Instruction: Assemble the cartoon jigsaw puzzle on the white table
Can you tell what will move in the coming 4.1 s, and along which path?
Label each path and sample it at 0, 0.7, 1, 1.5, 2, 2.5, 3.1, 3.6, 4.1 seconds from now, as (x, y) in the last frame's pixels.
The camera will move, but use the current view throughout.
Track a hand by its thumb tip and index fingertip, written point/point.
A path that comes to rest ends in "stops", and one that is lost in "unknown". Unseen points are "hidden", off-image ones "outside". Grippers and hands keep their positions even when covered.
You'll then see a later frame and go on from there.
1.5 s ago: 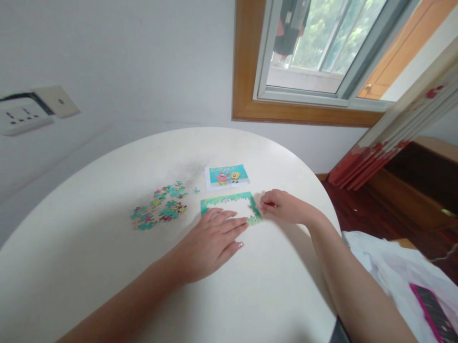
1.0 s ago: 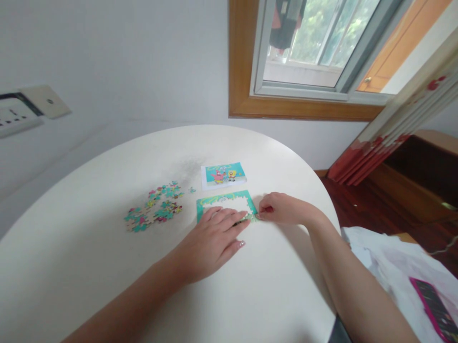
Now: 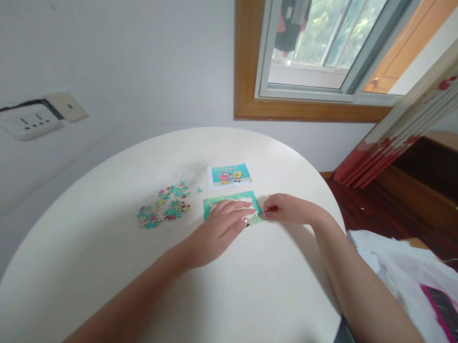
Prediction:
light green strip of joined puzzle edge pieces: (248, 222) (232, 241) (229, 241) (230, 234) (231, 232) stops
left hand: (243, 220)/(256, 211) (195, 221)/(203, 220) (198, 249)/(206, 245) (202, 242)/(200, 249) (201, 233)/(197, 244) (203, 232)/(196, 244) (198, 228)/(191, 239) (201, 222)/(196, 227) (203, 223)/(197, 227)
right hand: (267, 216)/(269, 220) (217, 260)/(220, 250) (220, 254)/(213, 251) (219, 243)/(212, 237) (221, 237)/(219, 234) (220, 237)/(217, 235) (218, 238)/(217, 235) (212, 254)/(210, 239) (210, 256)/(208, 238)

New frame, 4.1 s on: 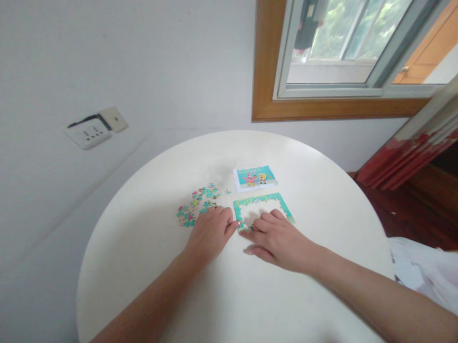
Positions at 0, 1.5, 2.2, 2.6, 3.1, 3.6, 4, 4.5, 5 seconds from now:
left hand: (235, 222)/(230, 226) (238, 226)/(230, 227) (238, 227)/(230, 228) (239, 226)/(230, 227) (233, 219)/(232, 220) (233, 228)/(235, 218) (233, 229)/(235, 218) (232, 229)/(235, 218) (232, 233)/(233, 231)
right hand: (248, 253)/(242, 236) (262, 237)/(251, 233) (258, 233)/(251, 234) (256, 231)/(248, 233) (295, 201)/(287, 199) (301, 217)/(289, 213) (300, 217)/(290, 213) (298, 218)/(293, 212) (300, 218)/(294, 215)

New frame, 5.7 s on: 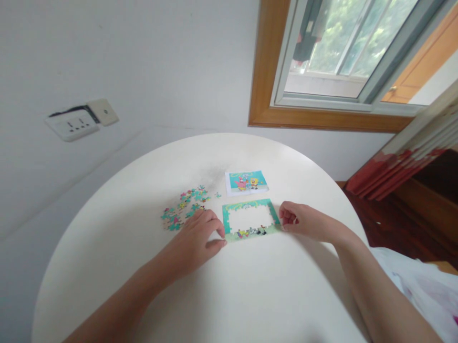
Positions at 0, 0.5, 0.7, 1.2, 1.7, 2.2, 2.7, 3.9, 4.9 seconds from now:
left hand: (222, 240)/(221, 238) (217, 228)/(221, 224) (218, 228)/(221, 224) (218, 228)/(221, 224) (218, 228)/(221, 224) (218, 227)/(222, 221) (218, 227)/(222, 222) (195, 211)/(192, 202) (180, 207)/(190, 202)
right hand: (288, 227)/(284, 223) (287, 215)/(276, 215) (286, 217)/(275, 218) (285, 219)/(275, 220) (286, 219)/(277, 221) (285, 218)/(276, 220) (287, 218)/(277, 218) (229, 202)/(219, 202) (200, 213)/(200, 208)

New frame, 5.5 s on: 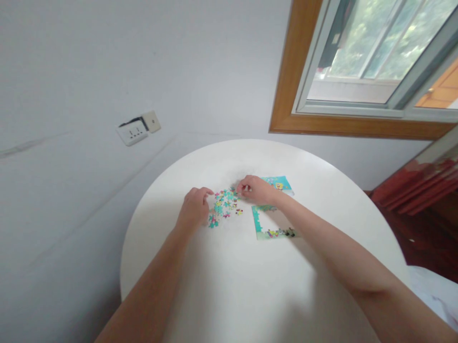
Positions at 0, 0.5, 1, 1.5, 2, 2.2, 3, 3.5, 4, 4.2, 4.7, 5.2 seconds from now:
teal patterned puzzle piece: (248, 195) (248, 195) (247, 196) (257, 191) (274, 207) stops
left hand: (202, 200)/(213, 194) (202, 199)/(212, 194) (204, 198)/(213, 195) (217, 198)/(223, 194) (269, 225)/(276, 207) (270, 227)/(275, 208) (271, 230)/(273, 210) (271, 229)/(275, 212) (271, 229)/(274, 212) (271, 229)/(274, 211) (269, 226)/(275, 211) (249, 212)/(258, 199)
right hand: (242, 193)/(238, 193) (252, 194)/(247, 193) (252, 197)/(247, 196) (263, 193)/(256, 192) (278, 207)/(276, 210) (277, 207)/(275, 210) (280, 212)/(276, 209) (279, 212)/(277, 211) (282, 214)/(277, 216) (281, 213)/(277, 215) (286, 208)/(279, 208) (310, 211)/(301, 207)

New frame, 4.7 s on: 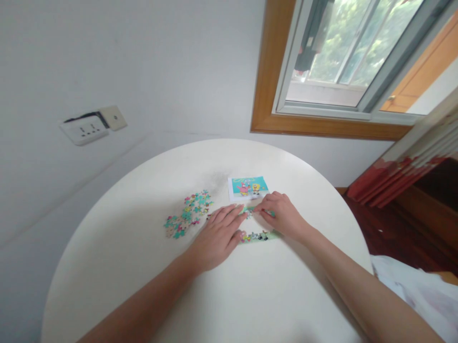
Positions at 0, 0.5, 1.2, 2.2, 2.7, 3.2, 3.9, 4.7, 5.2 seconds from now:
turquoise puzzle piece: hidden hidden hidden hidden hidden hidden hidden (177, 218) (180, 208)
left hand: (242, 233)/(249, 216) (221, 219)/(231, 204) (226, 226)/(234, 210) (226, 225)/(235, 210) (188, 201)/(193, 197) (176, 219)/(180, 214) (183, 229)/(185, 226) (179, 220)/(181, 221) (181, 215)/(183, 209)
right hand: (260, 212)/(255, 213) (285, 214)/(277, 210) (286, 218)/(276, 216) (287, 225)/(282, 222) (281, 208)/(275, 210) (275, 204)/(270, 206) stops

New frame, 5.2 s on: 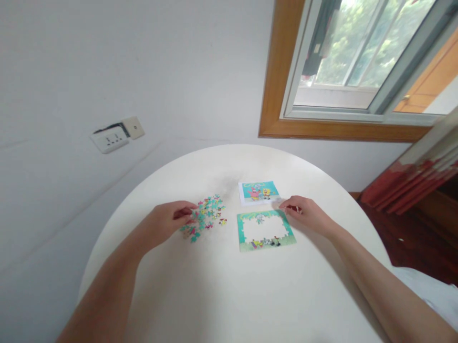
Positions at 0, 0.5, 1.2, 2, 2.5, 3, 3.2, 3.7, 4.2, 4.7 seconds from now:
turquoise puzzle piece: (195, 212) (192, 206) (211, 227) (215, 233) stops
left hand: (196, 218)/(197, 213) (194, 206)/(193, 204) (211, 224)/(212, 226) (198, 213)/(201, 205) (200, 216)/(203, 207) (198, 217)/(203, 208) (198, 216)/(203, 207) (200, 204)/(201, 199) (192, 208)/(198, 203) (211, 200)/(213, 208)
right hand: (287, 208)/(281, 211) (287, 208)/(281, 210) (286, 209)/(279, 210) (282, 206)/(274, 207) (221, 201)/(215, 198) (212, 196)/(210, 196) (212, 196)/(211, 196) (213, 196)/(207, 200) (206, 201)/(200, 201) (219, 200)/(213, 202)

